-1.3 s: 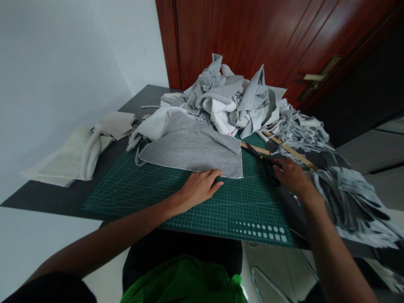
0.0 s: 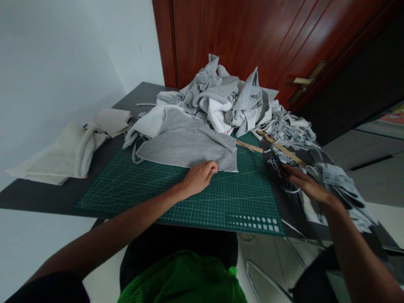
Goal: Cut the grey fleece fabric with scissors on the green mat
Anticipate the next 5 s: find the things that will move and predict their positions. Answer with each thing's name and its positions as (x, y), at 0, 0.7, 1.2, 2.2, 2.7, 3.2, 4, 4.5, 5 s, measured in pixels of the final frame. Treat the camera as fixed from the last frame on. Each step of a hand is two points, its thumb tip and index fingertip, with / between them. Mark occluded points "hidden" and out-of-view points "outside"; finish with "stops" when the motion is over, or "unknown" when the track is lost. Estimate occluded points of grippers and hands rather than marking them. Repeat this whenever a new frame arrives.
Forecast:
black tailor scissors: (278, 163) (226, 205) (222, 199) (220, 193) (257, 165) (230, 139) (215, 145) (218, 144) (222, 144)
left hand: (215, 169)/(217, 172) (214, 165)/(216, 171) (213, 165)/(214, 170) (213, 166)/(214, 173) (196, 155)/(202, 156) (206, 181)/(208, 182) (217, 185)/(220, 179) (223, 165)/(224, 170) (215, 162)/(218, 172)
right hand: (283, 174)/(280, 168) (238, 230)/(235, 241) (227, 222)/(225, 233) (222, 216)/(229, 230) (253, 187)/(263, 191) (232, 159)/(235, 159) (214, 162)/(216, 164) (217, 160)/(222, 164) (219, 160)/(225, 163)

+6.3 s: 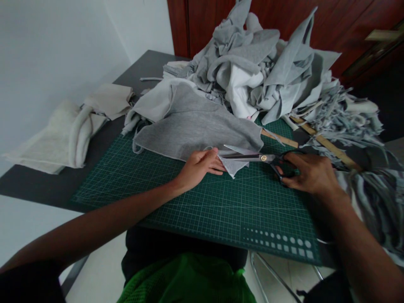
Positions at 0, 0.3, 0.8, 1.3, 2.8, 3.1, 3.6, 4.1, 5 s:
black tailor scissors: (264, 158) (265, 157) (266, 157) (266, 157) (264, 158) (261, 157) (258, 159) stops
left hand: (221, 148)/(223, 164) (222, 151)/(224, 163) (230, 165)/(226, 165) (233, 164)/(225, 166) (229, 161)/(224, 167) (227, 159)/(218, 161) (226, 160)/(217, 163) (224, 156)/(217, 160) (222, 155)/(214, 157)
right hand: (281, 168)/(283, 166) (281, 167)/(284, 165) (284, 167)/(285, 165) (282, 167)/(286, 165) (282, 169)/(285, 168) (280, 169)/(284, 169) (276, 172)/(277, 171) (271, 174)/(272, 173) (273, 170)/(275, 171)

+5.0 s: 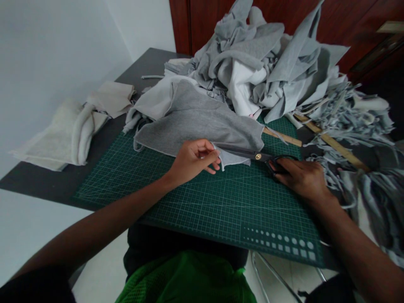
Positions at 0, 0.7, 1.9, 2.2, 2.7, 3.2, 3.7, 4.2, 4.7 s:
black tailor scissors: (258, 157) (259, 156) (256, 156) (255, 157) (252, 158) (249, 159) stops
left hand: (223, 154)/(215, 156) (219, 151)/(214, 153) (221, 152)/(214, 155) (221, 151)/(214, 155) (220, 150)/(211, 154) (220, 150)/(211, 155) (218, 148)/(209, 155) (217, 147)/(207, 153) (220, 149)/(208, 141)
right hand: (275, 169)/(278, 170) (277, 169)/(279, 171) (275, 170)/(278, 172) (275, 171)/(277, 171) (271, 173)/(271, 174) (267, 174)/(266, 176) (268, 175)/(265, 174) (268, 179)/(265, 177) (265, 178)/(265, 178)

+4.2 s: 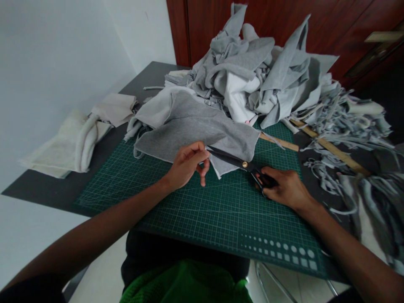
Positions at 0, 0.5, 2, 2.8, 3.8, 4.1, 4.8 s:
black tailor scissors: (245, 165) (245, 165) (244, 162) (249, 156) (256, 151) (251, 153) (252, 151)
left hand: (212, 153)/(203, 159) (214, 156)/(204, 148) (211, 153)/(203, 157) (216, 152)/(208, 145) (215, 169)/(213, 143) (192, 153)/(196, 131) (195, 146)/(197, 140)
right hand: (266, 184)/(262, 183) (262, 184)/(262, 183) (264, 179)/(263, 179) (258, 180)/(260, 181) (253, 175)/(260, 179) (259, 174)/(263, 174) (257, 172)/(263, 173)

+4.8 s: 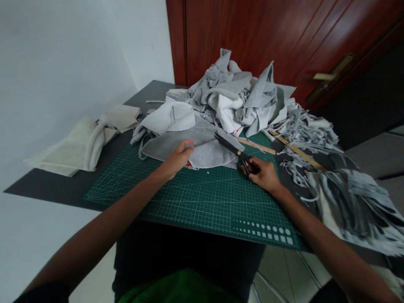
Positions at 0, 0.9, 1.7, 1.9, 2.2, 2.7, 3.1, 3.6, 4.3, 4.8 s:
black tailor scissors: (239, 153) (222, 138) (229, 139) (233, 137) (228, 141) (226, 146) (223, 149) (223, 152) (231, 149) (233, 146)
grey fleece fabric piece: (193, 139) (185, 137) (186, 136) stops
left hand: (194, 149)/(195, 144) (214, 158)/(213, 144) (210, 152)/(205, 145) (208, 149)/(203, 142) (208, 152)/(204, 143) (209, 153)/(204, 144) (210, 155)/(207, 144) (204, 150)/(200, 141) (194, 140)/(191, 132) (201, 149)/(198, 139)
right hand: (244, 170)/(249, 170) (211, 161)/(219, 160) (216, 162)/(223, 161) (219, 161)/(227, 160) (216, 166)/(224, 164) (215, 171)/(223, 167) (215, 173)/(223, 170) (225, 170)/(232, 166) (242, 160)/(244, 157) (243, 160)/(244, 155)

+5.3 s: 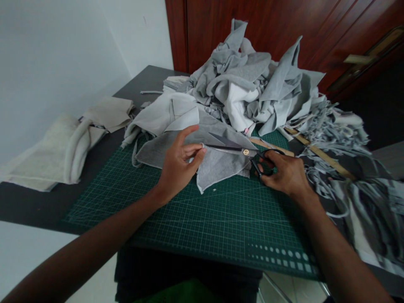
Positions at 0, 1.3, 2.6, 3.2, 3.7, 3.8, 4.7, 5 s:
black tailor scissors: (246, 152) (243, 152) (236, 154) stops
left hand: (209, 152)/(199, 129) (206, 151)/(203, 132) (201, 146)/(196, 127) (199, 144)/(195, 126) (200, 144)/(197, 128) (200, 144)/(197, 129) (200, 145)/(201, 131) (203, 147)/(202, 133)
right hand: (262, 168)/(262, 163) (262, 169)/(261, 164) (254, 174)/(254, 168) stops

